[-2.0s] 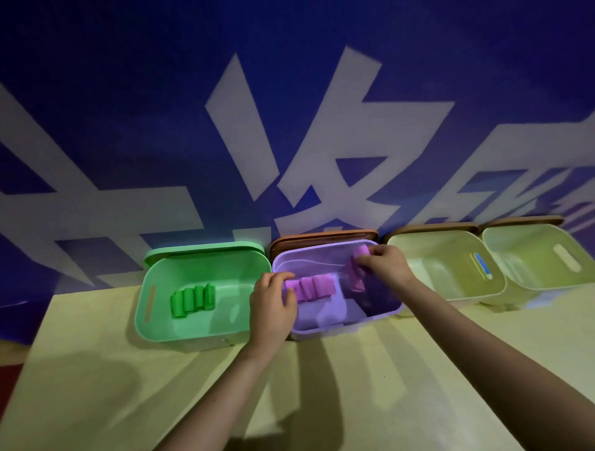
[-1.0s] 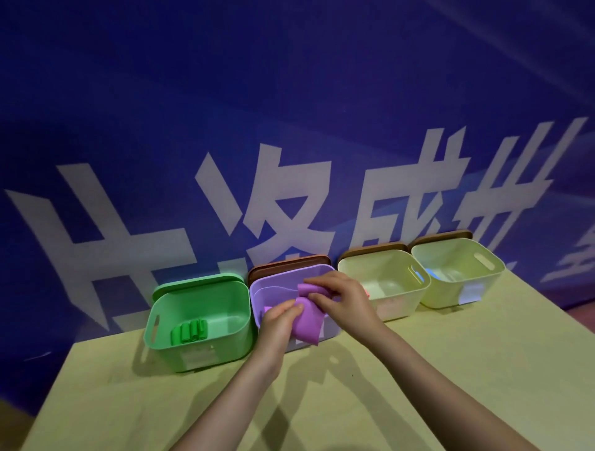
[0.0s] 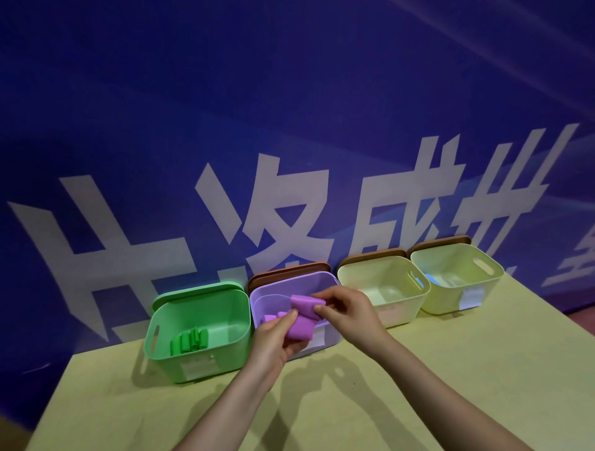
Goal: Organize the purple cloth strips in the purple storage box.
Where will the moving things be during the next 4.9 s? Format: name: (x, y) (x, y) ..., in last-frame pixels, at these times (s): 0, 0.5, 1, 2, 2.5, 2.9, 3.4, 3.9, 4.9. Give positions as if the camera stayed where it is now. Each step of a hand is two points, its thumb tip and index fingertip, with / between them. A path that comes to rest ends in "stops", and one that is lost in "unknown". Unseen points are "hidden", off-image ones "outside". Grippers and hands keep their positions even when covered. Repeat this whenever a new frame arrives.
purple cloth strip: (303, 316) (294, 317) (300, 315) (313, 291) (311, 307) stops
green cloth strip: (194, 339) (194, 339) (194, 339) (194, 339) (194, 339) (194, 339) (194, 339) (206, 337) (196, 306)
left hand: (296, 314)/(302, 312) (289, 316)/(297, 311) (292, 317)/(294, 303) (268, 292)/(272, 281) (252, 316)/(258, 303) (249, 317)/(252, 303) (250, 317)/(251, 305) (205, 318)/(203, 318) (187, 297)/(195, 287)
right hand: (315, 306)/(311, 299) (310, 315)/(300, 313) (307, 313)/(302, 313) (317, 289)/(315, 297) (313, 301)/(317, 305) (310, 307)/(311, 308) (310, 297)/(314, 305) (247, 284)/(245, 284) (239, 295)/(234, 294)

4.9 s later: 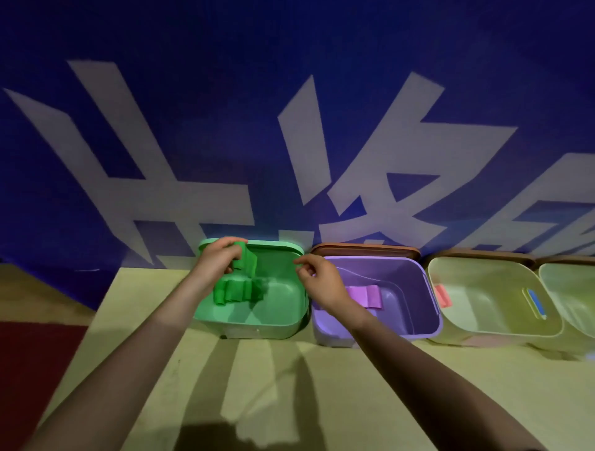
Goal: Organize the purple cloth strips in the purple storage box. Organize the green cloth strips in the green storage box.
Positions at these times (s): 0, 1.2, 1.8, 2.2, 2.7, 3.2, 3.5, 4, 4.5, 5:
green cloth strip: (245, 259) (327, 317) (316, 329) (308, 329) (309, 275) (316, 263) (313, 272) (306, 280) (289, 294) (266, 275)
green cloth strip: (249, 290) (249, 290) (249, 290) (249, 290) (249, 290) (263, 281) (255, 276) (246, 275) (240, 290) (248, 286)
left hand: (238, 254)/(248, 242) (316, 322)/(326, 301) (303, 328)/(318, 320) (299, 329)/(303, 315) (260, 263)/(263, 265) (267, 289)/(257, 289) (246, 277)/(253, 282) (254, 265)/(249, 264) (240, 281)/(252, 282) (250, 285)/(247, 286)
right hand: (300, 268)/(294, 263) (328, 325)/(321, 321) (328, 338)/(330, 332) (312, 328)/(323, 337) (307, 279)/(315, 282) (314, 264)/(322, 267) (313, 272)/(319, 276) (304, 278)/(310, 282) (286, 292)/(294, 295) (263, 273)/(273, 281)

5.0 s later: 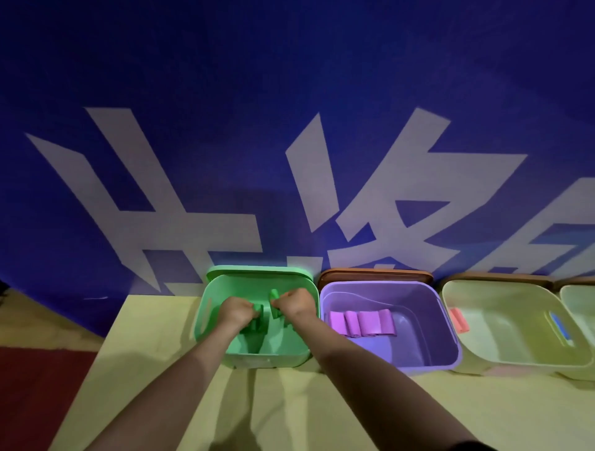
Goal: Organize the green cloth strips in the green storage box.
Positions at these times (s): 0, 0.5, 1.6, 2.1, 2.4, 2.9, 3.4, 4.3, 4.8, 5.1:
green cloth strip: (275, 302) (268, 317) (262, 316) (270, 316) (270, 316) (267, 314) (261, 317) (269, 313) (263, 319) (263, 324)
left hand: (259, 313)/(257, 315) (255, 313)/(252, 311) (242, 311)/(244, 303) (225, 288)/(230, 287) (238, 298)/(245, 299) (248, 315)/(248, 321) (244, 319)/(247, 323) (240, 320)/(245, 327) (242, 319)/(247, 324) (245, 318)/(247, 323)
right hand: (272, 301)/(282, 309) (272, 306)/(274, 313) (263, 308)/(271, 320) (306, 276)/(304, 264) (287, 289)/(284, 286) (271, 315)/(277, 318) (262, 317)/(266, 321) (264, 313)/(276, 307) (260, 309)/(267, 313) (255, 317)/(268, 318)

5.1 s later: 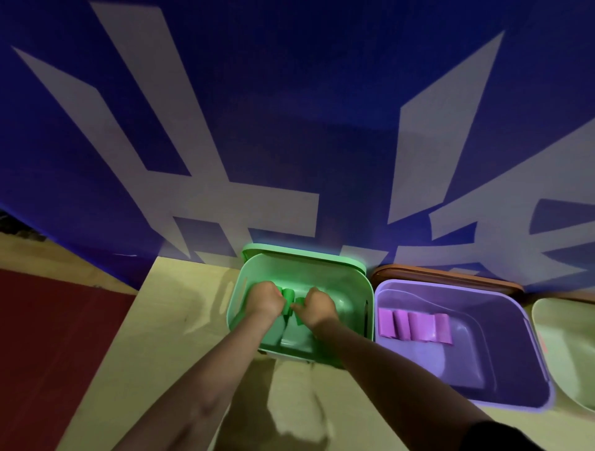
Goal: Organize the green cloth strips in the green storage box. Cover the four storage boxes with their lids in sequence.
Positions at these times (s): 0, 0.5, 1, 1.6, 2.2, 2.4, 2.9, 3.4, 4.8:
green box lid: (305, 253) (305, 253) (305, 253) (305, 253) (305, 253) (305, 253) (305, 256) (302, 253) (302, 307)
left hand: (280, 300)/(283, 306) (276, 298)/(281, 302) (278, 298)/(281, 302) (278, 296)/(281, 301) (283, 285)/(284, 289) (271, 280)/(275, 285) (234, 284)/(240, 285) (232, 284)/(241, 285) (229, 304)/(223, 295)
right hand: (291, 301)/(305, 303) (296, 307)/(307, 316) (295, 302)/(307, 310) (293, 302)/(306, 304) (300, 287)/(305, 280) (340, 268)/(341, 248) (353, 267)/(344, 256) (349, 247)/(351, 246) (359, 331)/(374, 322)

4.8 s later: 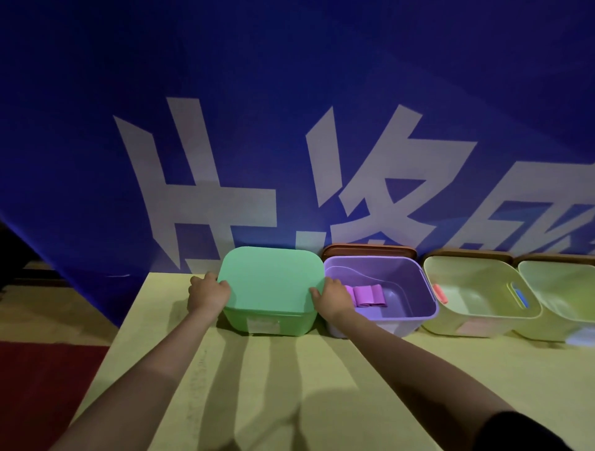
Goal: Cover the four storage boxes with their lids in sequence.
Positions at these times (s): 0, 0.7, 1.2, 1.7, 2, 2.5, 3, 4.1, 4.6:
reddish-brown ribbed lid: (369, 250) (369, 250) (369, 250) (369, 250) (369, 250) (369, 250) (363, 251) (386, 279) (382, 291)
left hand: (219, 281)/(213, 279) (223, 278)/(225, 279) (230, 258)/(225, 264) (255, 270)/(259, 262) (285, 278)/(289, 273) (327, 269)/(323, 262) (322, 267)/(322, 262) (333, 277)/(339, 279) (338, 285)/(327, 275)
right hand: (313, 287)/(324, 284) (306, 280)/(321, 260) (294, 271)/(310, 250) (301, 267)/(309, 249) (344, 288)/(338, 270) (426, 262)/(427, 254) (403, 254)/(400, 256) (440, 310)/(429, 302) (431, 315)/(419, 307)

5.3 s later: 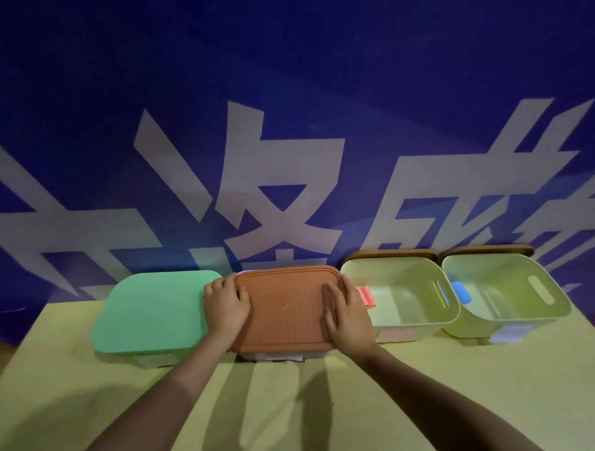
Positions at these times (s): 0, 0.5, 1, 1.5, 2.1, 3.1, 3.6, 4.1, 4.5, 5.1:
smooth brown lid: (390, 253) (390, 253) (390, 253) (390, 253) (390, 253) (385, 261) (394, 250) (405, 285) (402, 296) (393, 299)
left hand: (240, 287)/(233, 275) (236, 267)/(240, 261) (249, 278)/(244, 264) (268, 286)/(261, 267) (270, 292)/(263, 279) (331, 306)/(315, 292) (327, 304)/(314, 286) (361, 281)/(359, 283) (357, 296)/(350, 291) (357, 276)/(344, 266)
right hand: (325, 304)/(329, 283) (328, 296)/(330, 278) (331, 305)/(326, 299) (312, 288)/(318, 265) (319, 288)/(324, 270) (418, 261)/(413, 257) (437, 239)/(440, 241) (448, 323)/(448, 310) (453, 327)/(445, 328) (415, 284)/(408, 266)

